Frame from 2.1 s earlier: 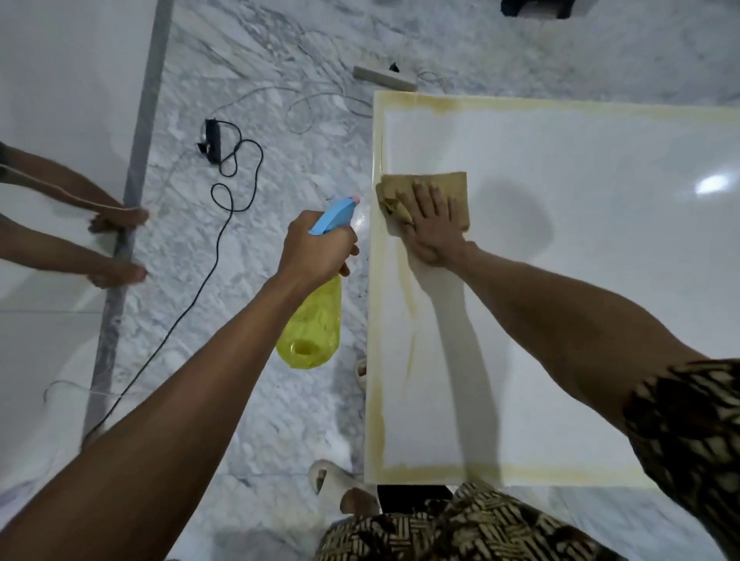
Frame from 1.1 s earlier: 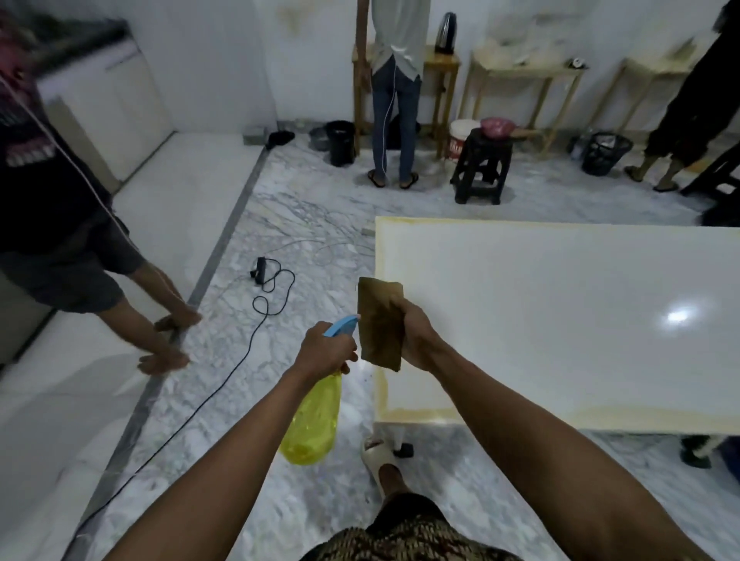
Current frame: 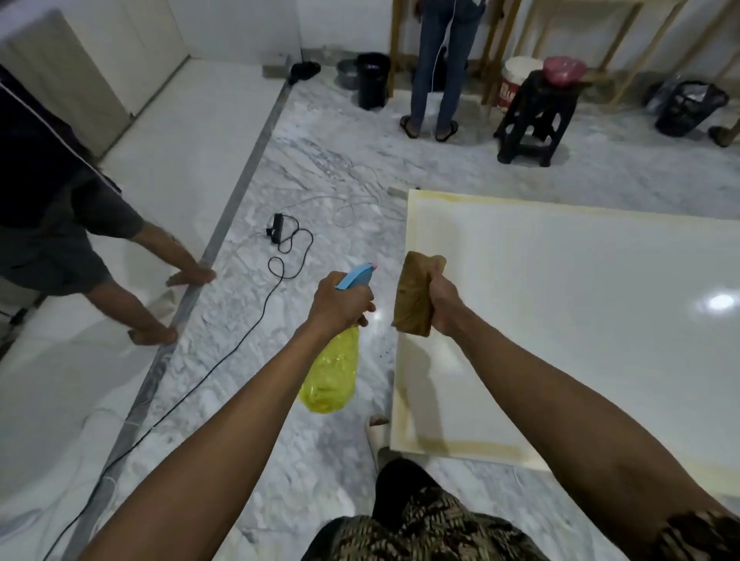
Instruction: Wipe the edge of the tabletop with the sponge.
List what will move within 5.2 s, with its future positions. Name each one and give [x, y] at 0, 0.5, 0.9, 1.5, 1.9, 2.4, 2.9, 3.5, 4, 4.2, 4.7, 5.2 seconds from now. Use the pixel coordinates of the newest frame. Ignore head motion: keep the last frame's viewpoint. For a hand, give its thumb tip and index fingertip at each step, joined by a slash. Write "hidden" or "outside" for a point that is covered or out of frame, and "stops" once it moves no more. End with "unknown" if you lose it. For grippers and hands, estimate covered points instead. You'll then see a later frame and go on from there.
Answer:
yellow spray bottle with blue nozzle: [335, 353] [357, 261] [354, 280] [343, 364] [322, 465] [322, 488] [287, 477] [281, 359] [330, 233] [335, 232] [334, 247] [330, 260]
tan folded sponge cloth: [415, 294] [432, 167] [421, 197] [417, 284] [413, 375] [405, 443] [358, 444] [361, 266] [388, 203] [416, 200] [415, 193] [421, 200]
left hand: [364, 296]/[367, 296] [374, 226]/[379, 232] [369, 247]/[375, 252] [366, 320]/[377, 319] [352, 405]/[360, 413] [357, 424]/[366, 431] [323, 410]/[330, 421] [318, 295]/[324, 297] [357, 197]/[360, 201] [357, 199]/[361, 204] [353, 216]/[356, 222] [347, 229]/[349, 235]
right hand: [428, 259]/[405, 281] [423, 169]/[427, 163] [409, 206]/[415, 195] [403, 299]/[409, 281] [394, 398]/[402, 371] [382, 476]/[388, 451] [362, 423]/[343, 440] [386, 235]/[357, 248] [398, 183]/[383, 198] [418, 180]/[415, 196] [403, 190]/[410, 186] [404, 197]/[421, 183]

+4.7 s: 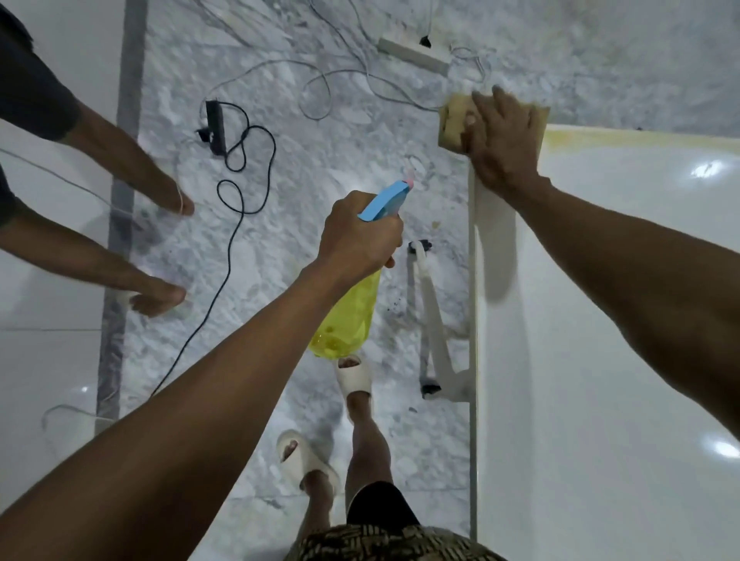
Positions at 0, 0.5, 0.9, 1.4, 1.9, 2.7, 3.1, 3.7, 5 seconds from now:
yellow spray bottle with blue nozzle: [354, 295] [346, 309] [348, 346] [358, 512] outside outside outside outside outside
tan folded sponge cloth: [491, 125] [492, 130] [493, 187] [496, 337] [497, 465] outside outside outside outside
left hand: [385, 222]/[392, 231] [374, 244]/[373, 246] [380, 283]/[378, 283] [407, 466]/[405, 445] outside outside outside outside outside
right hand: [470, 122]/[477, 101] [461, 123]/[494, 88] [468, 182]/[498, 142] [468, 328]/[497, 291] [467, 456]/[500, 423] outside outside outside outside

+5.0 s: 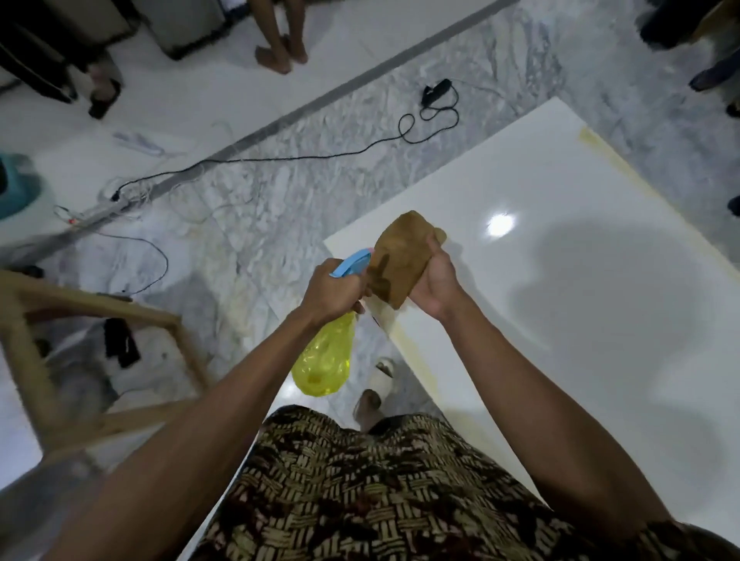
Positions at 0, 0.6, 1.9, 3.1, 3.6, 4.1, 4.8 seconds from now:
yellow spray bottle with blue nozzle: [330, 335] [291, 457] [304, 433] [324, 455] [347, 502] outside outside
tan folded sponge cloth: [401, 257] [347, 209] [340, 239] [343, 244] [383, 299] [463, 407] [580, 559]
left hand: [358, 281]/[376, 266] [299, 389]/[310, 393] [294, 364]/[304, 352] [312, 383]/[325, 382] [343, 427]/[356, 429] outside outside
right hand: [424, 229]/[392, 246] [339, 218]/[338, 203] [330, 252]/[325, 233] [338, 268]/[329, 246] [376, 327]/[365, 303] [453, 438]/[444, 404] outside/[552, 546]

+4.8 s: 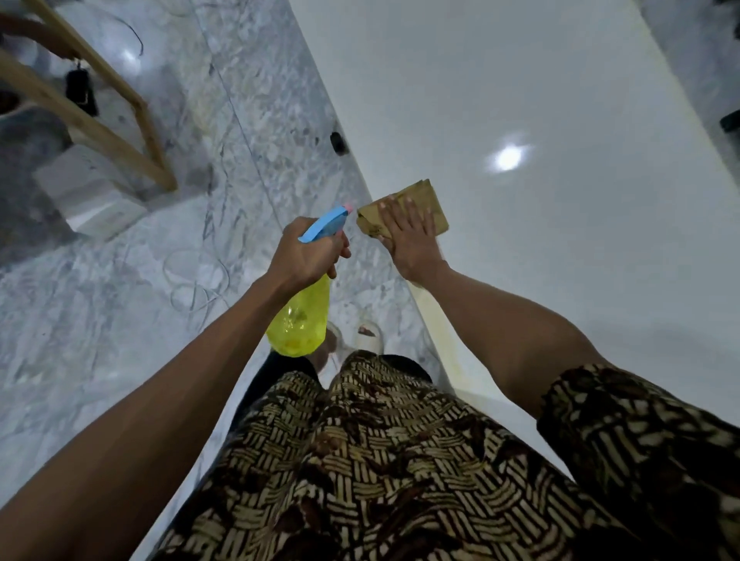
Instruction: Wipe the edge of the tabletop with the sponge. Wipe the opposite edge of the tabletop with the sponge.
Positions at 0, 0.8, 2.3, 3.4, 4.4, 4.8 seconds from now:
yellow spray bottle with blue nozzle: [305, 297] [347, 530] outside [233, 287] [200, 28] [204, 59]
tan folded sponge cloth: [404, 214] [485, 404] outside [329, 183] outside outside
left hand: [334, 244]/[343, 252] [395, 480]/[401, 480] outside [266, 226]/[283, 218] outside [202, 9]/[212, 17]
right hand: [384, 237]/[387, 211] [461, 428]/[469, 392] outside [346, 141]/[318, 159] outside outside

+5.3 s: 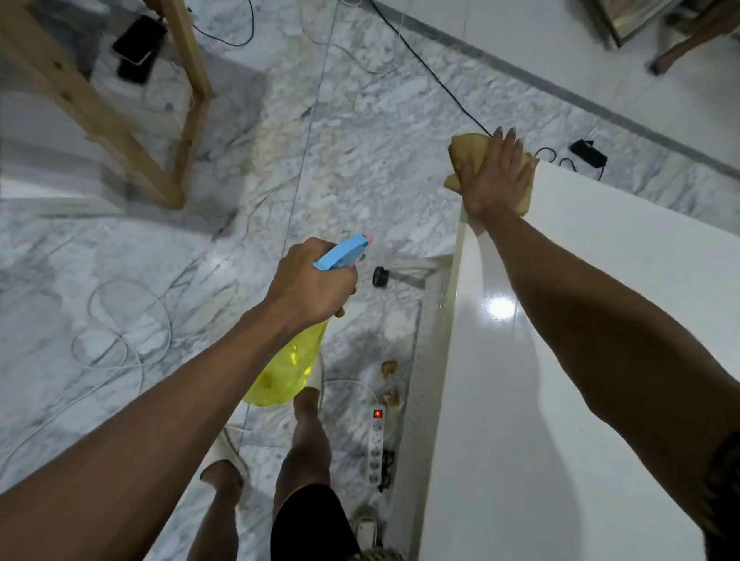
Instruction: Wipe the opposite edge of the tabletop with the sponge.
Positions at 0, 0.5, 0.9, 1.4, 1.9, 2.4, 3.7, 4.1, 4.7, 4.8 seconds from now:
yellow spray bottle with blue nozzle: [296, 344] [281, 427] outside outside outside outside outside outside outside outside
tan folded sponge cloth: [490, 171] [478, 262] [460, 402] outside outside outside outside outside outside outside
left hand: [338, 271]/[346, 284] [333, 352]/[339, 364] [311, 552]/[318, 533] outside outside outside outside outside outside outside
right hand: [469, 160]/[503, 134] [457, 254]/[491, 226] [436, 395]/[473, 365] outside outside outside outside outside outside outside

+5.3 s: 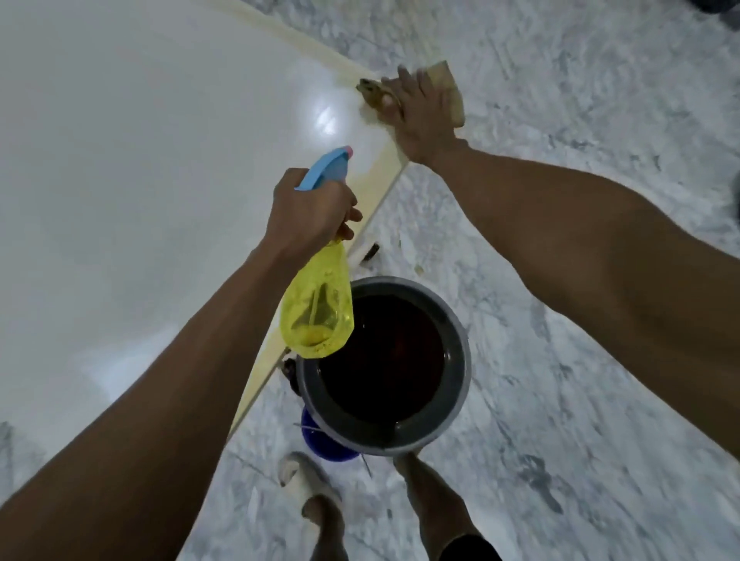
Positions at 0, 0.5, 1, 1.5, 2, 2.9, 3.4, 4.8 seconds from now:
yellow spray bottle with blue nozzle: [319, 275] [266, 411] outside outside outside [376, 278] [302, 244] [156, 443]
tan folded sponge cloth: [414, 96] [342, 205] [219, 394] outside [303, 454] [489, 153] [412, 117] [301, 284]
left hand: [343, 193]/[338, 168] [280, 338]/[283, 288] outside/[95, 521] outside outside [425, 196]/[410, 182] [346, 171]/[338, 145] [207, 389]/[219, 328]
right hand: [389, 102]/[388, 82] [316, 223]/[314, 199] [189, 422]/[185, 383] outside [356, 460]/[285, 434] [527, 91]/[480, 137] [387, 103]/[404, 86] [274, 288]/[295, 266]

